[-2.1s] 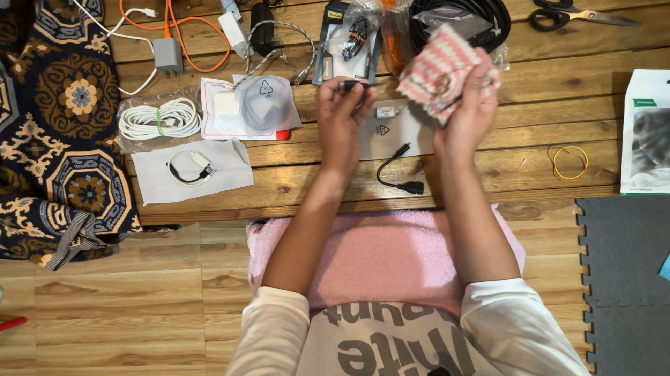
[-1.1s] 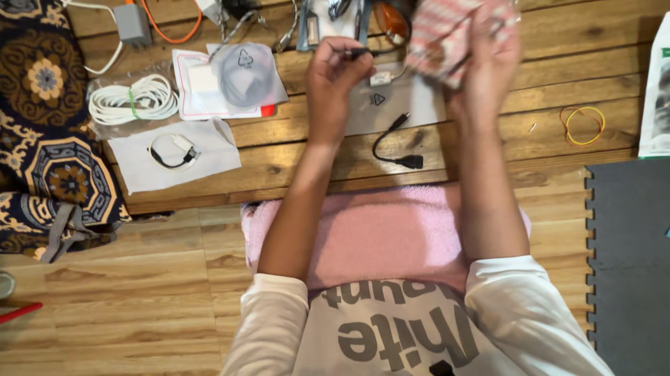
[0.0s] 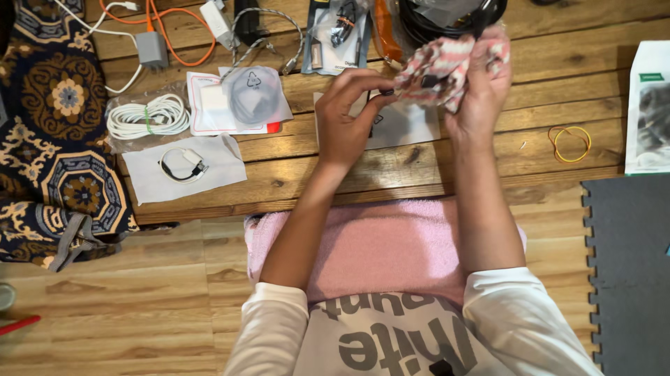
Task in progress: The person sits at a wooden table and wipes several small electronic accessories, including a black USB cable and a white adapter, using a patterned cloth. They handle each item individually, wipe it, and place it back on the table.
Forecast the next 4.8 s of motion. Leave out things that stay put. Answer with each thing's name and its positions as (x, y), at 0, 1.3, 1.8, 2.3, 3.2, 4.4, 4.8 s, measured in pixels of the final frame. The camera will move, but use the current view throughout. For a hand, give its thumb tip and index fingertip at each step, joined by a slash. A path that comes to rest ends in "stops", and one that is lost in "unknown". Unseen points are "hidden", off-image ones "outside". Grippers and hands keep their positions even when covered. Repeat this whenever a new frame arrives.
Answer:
pink and white zigzag cloth: (448, 69) (414, 73) (403, 96) (406, 100) (400, 110) (391, 118) (395, 111)
short black USB adapter cable: (431, 79) (433, 50) (419, 83) (421, 95) (391, 107) (384, 110) (385, 99)
short black USB adapter cable: (373, 96) (360, 86) (354, 77) (357, 92) (337, 52) (353, 83) (358, 91)
left hand: (391, 95)/(391, 84) (333, 62)/(329, 51) (308, 64)/(310, 57) (351, 77)/(342, 47) (331, 68)/(324, 37) (341, 70)/(354, 59) (342, 68)/(361, 51)
right hand: (482, 43)/(483, 34) (447, 48)/(444, 38) (425, 65)/(427, 59) (429, 74)/(431, 64) (396, 86)/(398, 81) (388, 91)/(388, 87) (396, 81)/(398, 77)

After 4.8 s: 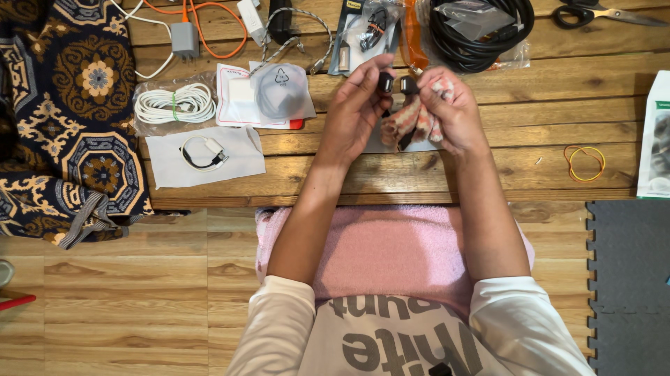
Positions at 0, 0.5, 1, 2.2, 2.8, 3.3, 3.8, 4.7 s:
pink and white zigzag cloth: (417, 117) (421, 115) (420, 118) (404, 121) (410, 116) (420, 85) (385, 119) (442, 85)
short black USB adapter cable: (408, 104) (411, 102) (412, 108) (394, 100) (365, 76) (368, 74) (369, 76) (378, 97)
short black USB adapter cable: (385, 94) (396, 102) (393, 112) (381, 96) (356, 88) (355, 82) (358, 85) (366, 89)
left hand: (371, 70)/(390, 56) (395, 98)/(412, 66) (407, 105)/(405, 82) (396, 81)/(387, 76) (341, 57)/(352, 51) (339, 61)/(352, 56) (337, 63)/(348, 54) (378, 81)/(386, 63)
right hand: (421, 89)/(423, 85) (422, 88)/(424, 83) (421, 90)/(424, 87) (401, 100)/(403, 86) (413, 87)/(415, 77) (456, 60)/(444, 53) (364, 123)/(374, 91) (454, 66)/(467, 53)

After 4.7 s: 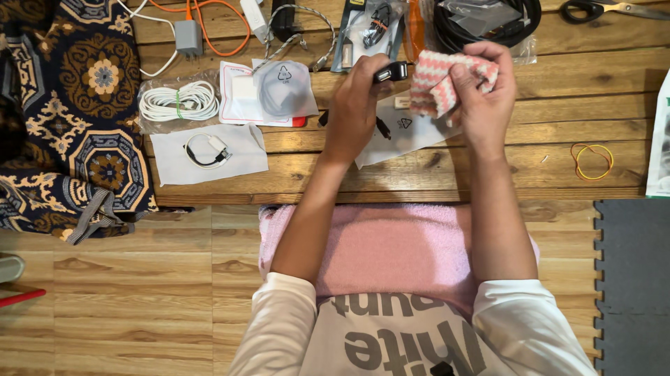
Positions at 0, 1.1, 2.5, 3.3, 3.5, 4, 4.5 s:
pink and white zigzag cloth: (444, 84) (495, 57) (416, 110) (414, 117) (414, 117) (422, 110) (435, 105)
short black USB adapter cable: (379, 96) (404, 144) stops
short black USB adapter cable: (366, 88) (403, 141) stops
short white USB adapter cable: (403, 101) (428, 90) (438, 82) (439, 86) (435, 85) (443, 81) (463, 69)
left hand: (379, 80)/(387, 61) (407, 115)/(409, 95) (402, 92)/(412, 67) (413, 92)/(415, 87) (412, 94)/(410, 83) (406, 82)/(410, 66) (417, 95)/(418, 72)
right hand: (456, 64)/(470, 51) (536, 50)/(526, 37) (433, 85)/(432, 72) (424, 88)/(424, 78) (425, 90)/(421, 76) (436, 84)/(431, 72) (466, 69)/(464, 56)

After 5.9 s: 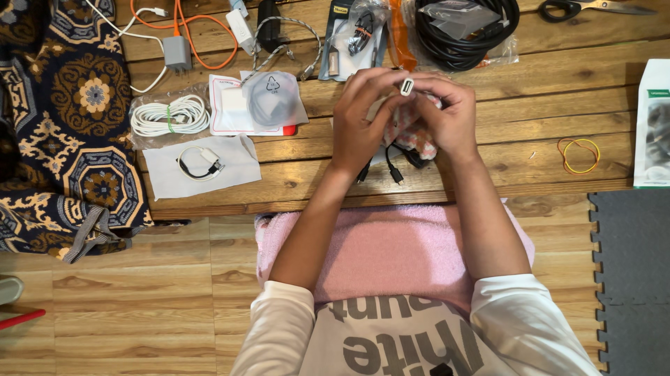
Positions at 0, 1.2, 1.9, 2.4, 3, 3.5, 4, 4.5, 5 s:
pink and white zigzag cloth: (415, 127) (414, 120) (410, 123) (411, 122) (416, 122) (431, 114) (412, 104) (422, 94) (472, 85)
short white USB adapter cable: (407, 88) (425, 75) (420, 81) (417, 79) (426, 79) (485, 55) (601, 112) (551, 132) (551, 132)
left hand: (402, 95)/(402, 74) (396, 88)/(399, 75) (373, 82)/(382, 71) (376, 87)/(385, 79) (385, 84)/(393, 73) (423, 110)/(426, 99) (389, 86)/(393, 76) (399, 88)/(409, 71) (344, 134)/(340, 118)
right hand: (416, 99)/(408, 83) (428, 78)/(437, 67) (420, 86)/(435, 56) (423, 83)/(437, 45) (433, 83)/(459, 39) (490, 63)/(516, 22) (595, 136)/(603, 115) (421, 144)/(450, 87) (476, 116)/(509, 68)

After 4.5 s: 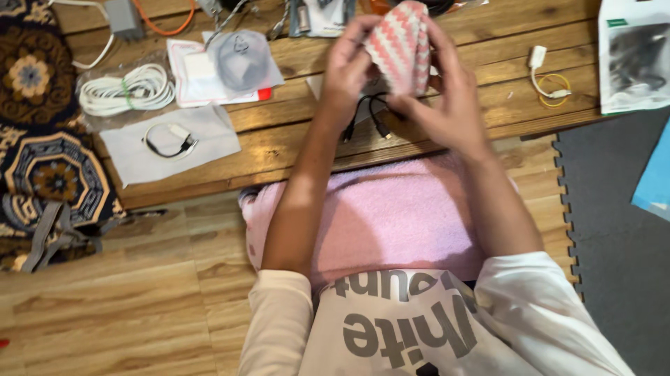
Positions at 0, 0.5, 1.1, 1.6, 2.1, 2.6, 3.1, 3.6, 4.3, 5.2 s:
pink and white zigzag cloth: (400, 48) (451, 43) stops
short black USB adapter cable: (375, 107) (375, 107) (383, 105) (401, 111) (391, 113) (393, 110) (393, 110) (393, 110) hidden (416, 107)
short black USB adapter cable: (362, 100) (362, 100) (387, 96) (402, 84) (384, 69) (395, 55) (385, 70) (395, 92) hidden hidden
frosted plastic pouch with recycling symbol: (361, 84) (361, 84) (374, 74) (322, 88) (311, 88) (313, 91) (314, 89) (330, 89) (336, 95) (338, 96)
left hand: (375, 44)/(384, 25) (321, 101)/(315, 83) (321, 106)/(306, 82) (283, 106)/(258, 82) (375, 80)/(376, 76) (377, 82)/(361, 78) (359, 79)/(356, 82) (382, 90)/(376, 82) (387, 94)/(384, 86) (382, 93)/(377, 88)
right hand: (404, 101)/(431, 34) (453, 71)/(484, 15) (392, 100)/(395, 85) (410, 73)/(415, 68) (390, 77)/(396, 60) (408, 75)/(417, 49) (401, 83)/(410, 59) (393, 99)/(396, 74) (394, 89)/(394, 47) (412, 126)/(426, 96)

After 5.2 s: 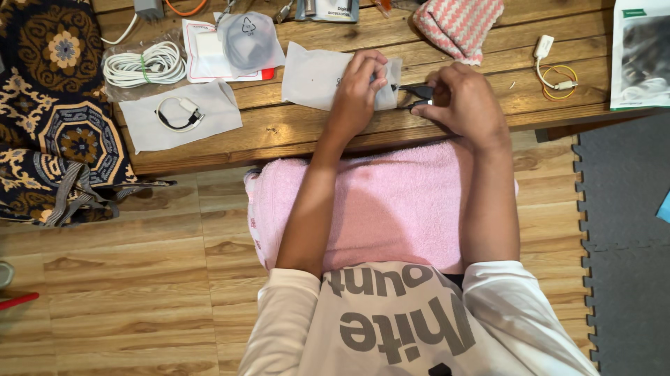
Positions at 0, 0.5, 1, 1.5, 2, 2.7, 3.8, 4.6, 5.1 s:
short black USB adapter cable: (410, 92) (405, 81) (400, 80) hidden hidden hidden hidden hidden hidden
frosted plastic pouch with recycling symbol: (339, 80) (339, 79) (337, 80) (337, 78) (328, 76) (351, 51) (373, 29) (370, 30) (383, 23)
left hand: (385, 79)/(380, 73) (385, 82)/(383, 71) (385, 80)/(384, 71) (381, 77)/(381, 72) (387, 74)/(380, 71) (332, 30)/(367, 10) (350, 33)/(379, 40) (333, 28)/(352, 15) (364, 32)/(351, 2)
right hand: (416, 115)/(432, 84) (426, 96)/(443, 73) (429, 87)/(435, 70) (392, 80)/(393, 71) (385, 99)/(389, 88) (379, 18)/outside (391, 34)/(398, 15) (399, 58)/(382, 20) (392, 29)/(394, 8)

